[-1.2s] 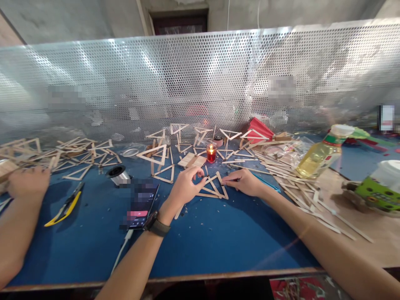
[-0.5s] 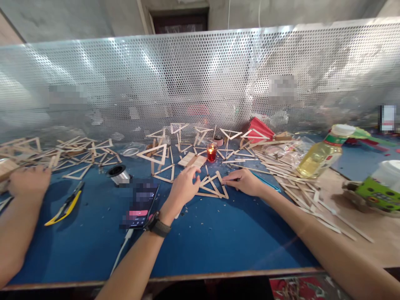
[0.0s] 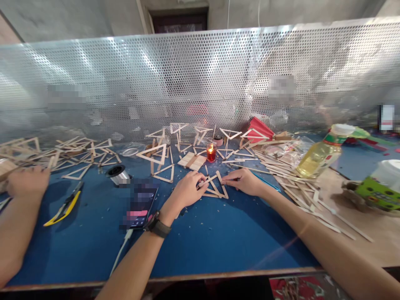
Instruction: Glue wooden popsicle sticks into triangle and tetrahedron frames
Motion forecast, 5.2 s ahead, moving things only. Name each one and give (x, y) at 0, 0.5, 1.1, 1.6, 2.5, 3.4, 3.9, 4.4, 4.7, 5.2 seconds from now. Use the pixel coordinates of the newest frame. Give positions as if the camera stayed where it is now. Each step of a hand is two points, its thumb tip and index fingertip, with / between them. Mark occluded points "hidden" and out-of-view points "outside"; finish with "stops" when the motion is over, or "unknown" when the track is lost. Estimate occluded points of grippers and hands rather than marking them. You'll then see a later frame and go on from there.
popsicle stick triangle: (216, 187) (217, 186) (221, 184) (221, 184) (223, 184) (224, 186) (225, 185) (222, 185) stops
popsicle stick triangle: (208, 189) (209, 190) (209, 190) (209, 190) (209, 190) (213, 193) (207, 197) (217, 211) (220, 213) (220, 204)
left hand: (208, 183)/(205, 184) (208, 185)/(206, 183) (213, 185)/(211, 189) (214, 188)/(214, 185) (218, 192)/(217, 197) (229, 202)/(228, 196) (219, 200)/(206, 201) (211, 218)/(208, 223) (218, 221)/(213, 230) (222, 214)/(220, 216)
right hand: (223, 182)/(221, 184) (223, 182)/(221, 182) (231, 172)/(226, 170) (233, 168)/(232, 167) (226, 178)/(223, 177) (226, 179)/(225, 181) (226, 179)/(224, 181) (223, 179)/(222, 180) stops

